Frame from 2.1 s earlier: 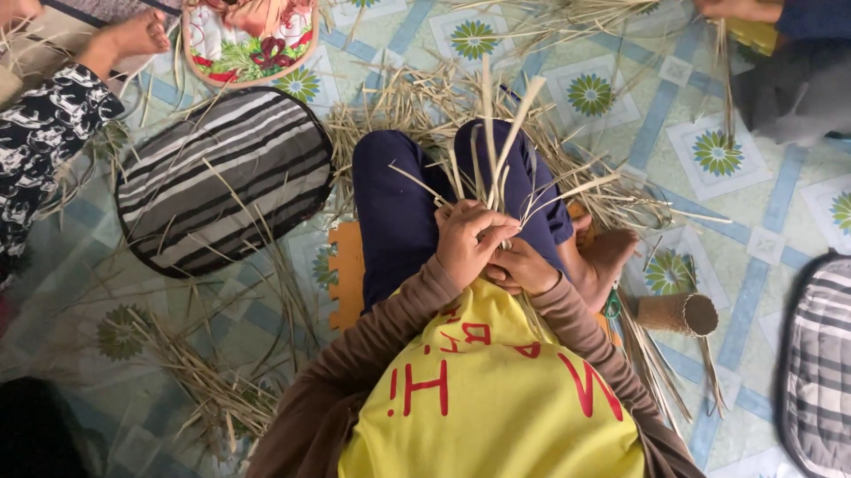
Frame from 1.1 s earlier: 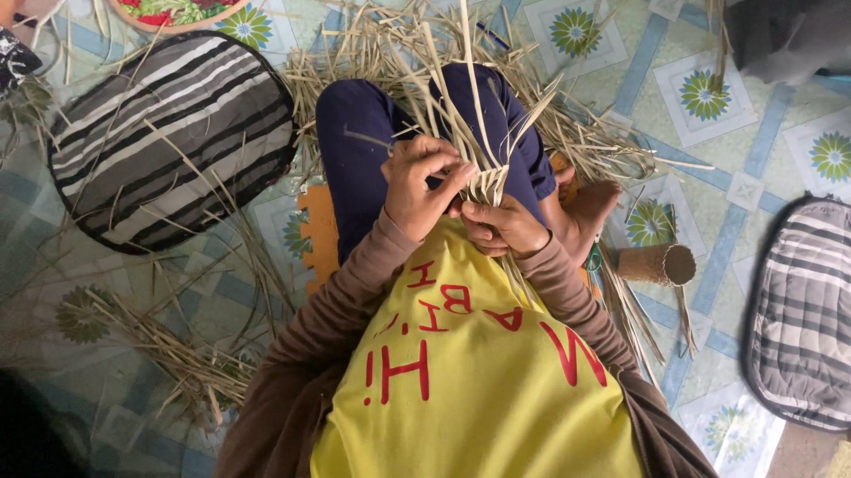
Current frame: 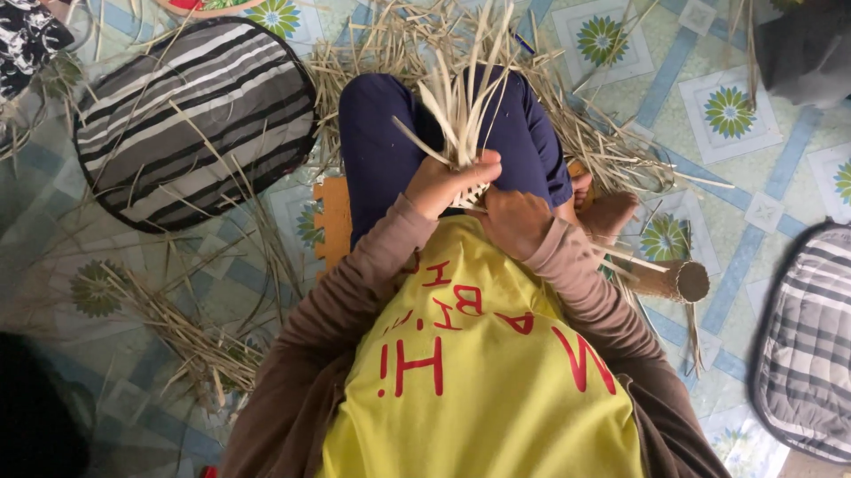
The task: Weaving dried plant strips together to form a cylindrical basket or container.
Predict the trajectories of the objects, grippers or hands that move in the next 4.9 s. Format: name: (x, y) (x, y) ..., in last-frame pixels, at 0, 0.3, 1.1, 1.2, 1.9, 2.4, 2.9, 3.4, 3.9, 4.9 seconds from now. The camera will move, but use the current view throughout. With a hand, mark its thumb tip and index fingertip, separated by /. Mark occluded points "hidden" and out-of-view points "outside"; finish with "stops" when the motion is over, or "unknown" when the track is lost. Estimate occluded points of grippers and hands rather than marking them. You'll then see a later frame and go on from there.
partly woven bundle of dried strips: (468, 193) (464, 188) (456, 207) (459, 204) (465, 201) (469, 196) (474, 187) (474, 191) (497, 174) (500, 173)
left hand: (497, 172)/(488, 150) (480, 135)/(470, 158) (411, 125)/(430, 166) (427, 136)/(439, 158) (451, 143)/(457, 160) (444, 131)/(453, 154) (455, 113)/(471, 124) (452, 92)/(468, 102) (323, 75)/(301, 55) (490, 170)/(501, 145)
right hand: (476, 219)/(496, 208) (490, 203)/(494, 184) (454, 250)/(476, 209) (461, 238)/(488, 202) (466, 234)/(494, 207) (481, 229)/(471, 240) (463, 235)/(476, 209) (471, 237)/(459, 228) (506, 187)/(485, 206) (479, 222)/(495, 227)

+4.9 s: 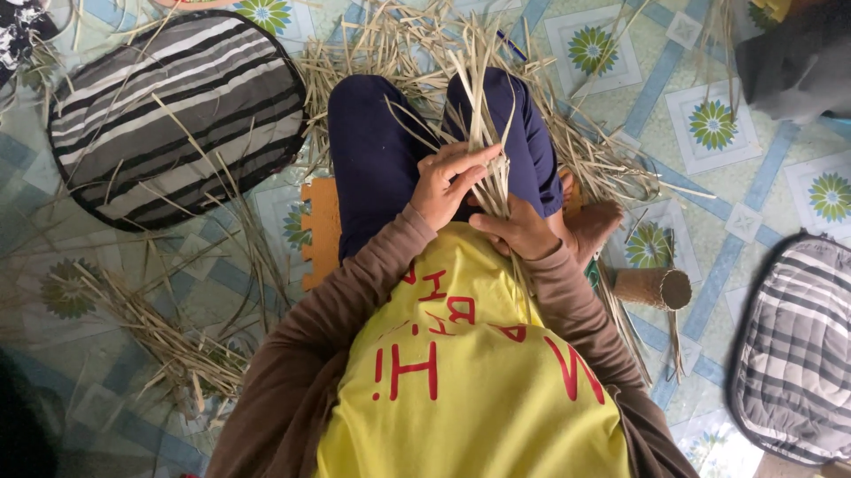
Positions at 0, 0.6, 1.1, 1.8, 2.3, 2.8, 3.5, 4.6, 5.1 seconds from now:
partly woven bundle of dried strips: (495, 170) (494, 183) stops
single long dried plant strip: hidden hidden hidden hidden hidden hidden (201, 159) (583, 220) (544, 235)
left hand: (484, 167)/(495, 143) (491, 176)/(501, 155) (476, 174)/(474, 140) (426, 193)/(430, 183) (232, 250)/(232, 253) (246, 247)/(240, 247) (212, 208)/(201, 193) (518, 229)/(524, 198) (434, 189)/(433, 198)
right hand: (471, 219)/(488, 225) (517, 260)/(535, 195) (495, 208)/(500, 197) (532, 217)/(538, 211) (574, 199)/(572, 186) (571, 199)/(568, 189) (570, 218)/(564, 208) (561, 222)/(558, 220) (668, 265)/(659, 277)

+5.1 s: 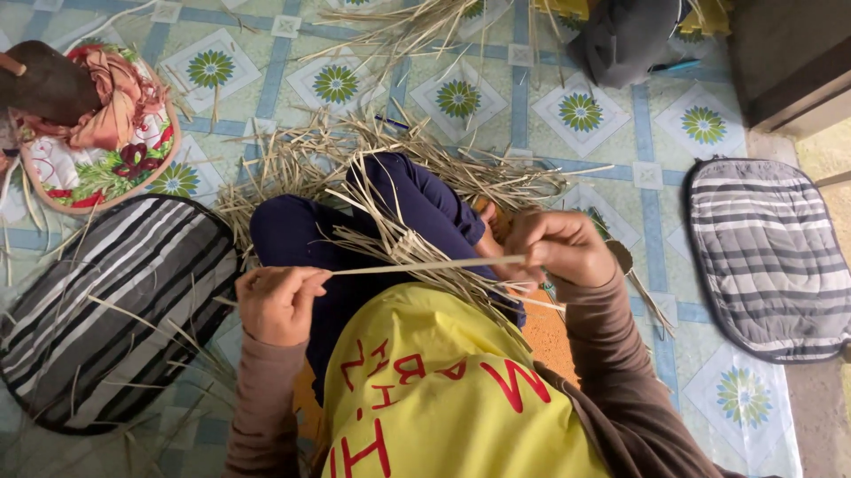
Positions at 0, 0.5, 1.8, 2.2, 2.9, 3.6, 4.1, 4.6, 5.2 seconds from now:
single long dried plant strip: (423, 267) (422, 263) (532, 175) (499, 171) (399, 239) (401, 238) (418, 222) (399, 230) (418, 239)
left hand: (323, 272)/(330, 278) (375, 290)/(376, 287) (418, 290)/(417, 292) (380, 299)/(361, 318) (383, 246)/(380, 256) (397, 246)/(396, 241) (391, 249)/(390, 248) (390, 250)/(385, 253) (390, 260)/(389, 266)
right hand: (524, 245)/(523, 258) (437, 297)/(424, 284) (506, 234)/(490, 243) (590, 201)/(577, 195) (396, 236)/(398, 231) (404, 234)/(403, 232) (448, 182)/(456, 176) (418, 234)/(414, 211) (458, 207)/(451, 207)

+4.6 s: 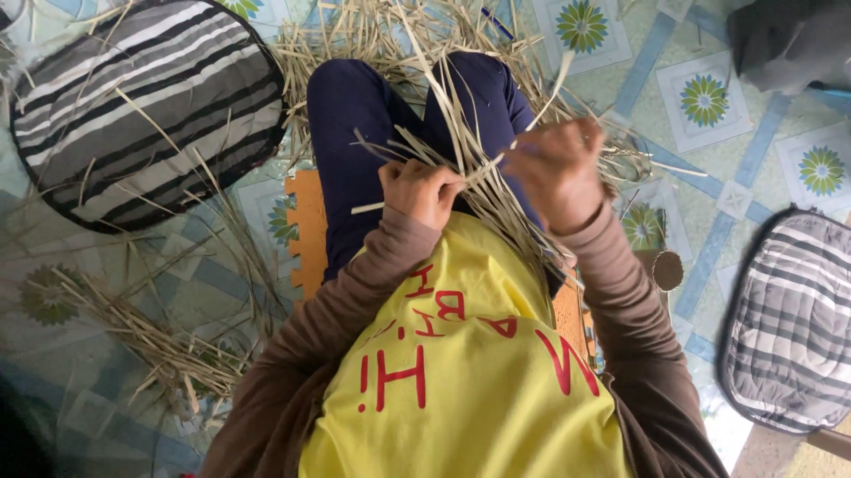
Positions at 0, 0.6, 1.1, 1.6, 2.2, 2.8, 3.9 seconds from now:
single long dried plant strip: (489, 165) (528, 191) (509, 172) (474, 195) (533, 205) (494, 190) (484, 178)
left hand: (468, 182)/(462, 182) (504, 207)/(500, 213) (462, 177)/(454, 176) (454, 189)/(452, 186) (452, 388)/(460, 410) outside/(553, 457) (448, 186)/(451, 181)
right hand: (512, 179)/(513, 151) (575, 170)/(567, 167) (561, 175)/(559, 173) (496, 190)/(498, 189) (560, 178)/(557, 179) (533, 190)/(532, 186) (643, 153)/(646, 153)

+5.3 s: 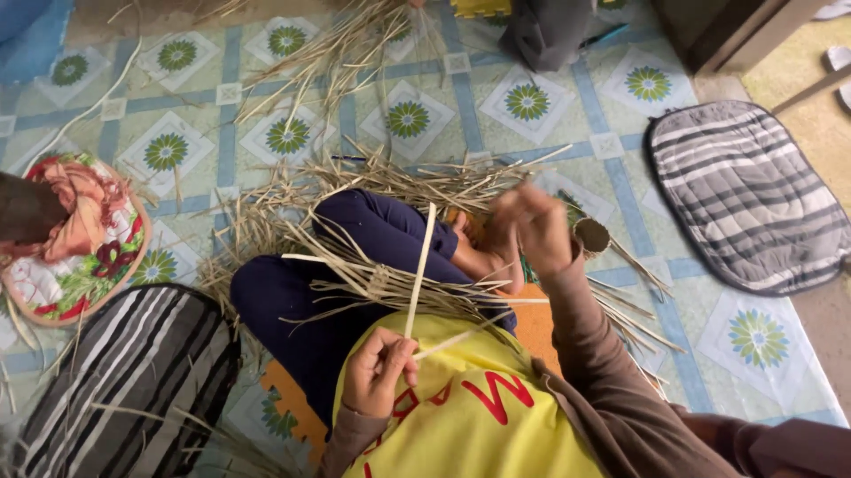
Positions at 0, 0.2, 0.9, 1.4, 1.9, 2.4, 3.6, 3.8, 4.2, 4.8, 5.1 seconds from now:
single long dried plant strip: (415, 303) (438, 316) (408, 332) (403, 330) (393, 323) (401, 340) (408, 351) (409, 354) (409, 355) (408, 350) (405, 348)
left hand: (408, 348)/(414, 352) (409, 351)/(411, 351) (353, 378)/(341, 343) (395, 343)/(395, 338) (388, 322)/(386, 321) (408, 344)/(397, 332) (413, 359)/(402, 348) (413, 361)/(402, 350) (414, 361)/(402, 351) (411, 355)/(403, 348) (409, 356)/(401, 348)
right hand: (501, 220)/(495, 214) (458, 297)/(483, 233) (422, 315)/(430, 299) (410, 332)/(416, 328) (402, 324)/(405, 323) (412, 340)/(412, 337) (418, 357)/(421, 351) (417, 358)/(420, 356) (421, 357)/(422, 357) (419, 355)/(414, 343) (412, 356)/(409, 350)

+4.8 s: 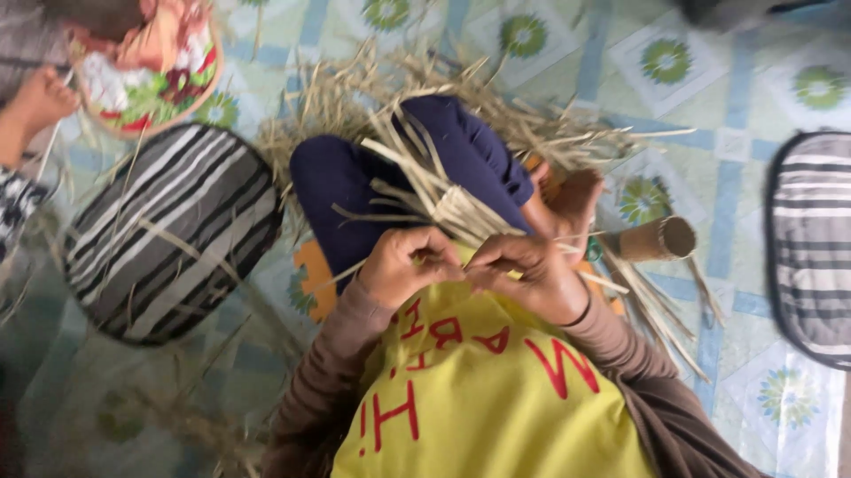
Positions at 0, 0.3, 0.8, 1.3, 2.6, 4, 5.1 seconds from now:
single long dried plant strip: (464, 268) (463, 266) (473, 247) (464, 245) (256, 196) (406, 248) (494, 294)
left hand: (462, 273)/(457, 263) (460, 273)/(453, 262) (466, 253)/(466, 248) (460, 252)/(462, 242) (118, 269)/(131, 260) (198, 197)/(206, 203) (472, 296)/(474, 292)
right hand: (479, 279)/(477, 264) (474, 278)/(472, 271) (479, 252)/(482, 248) (470, 246)/(475, 251) (645, 136)/(644, 137) (644, 313)/(624, 321) (486, 278)/(471, 303)

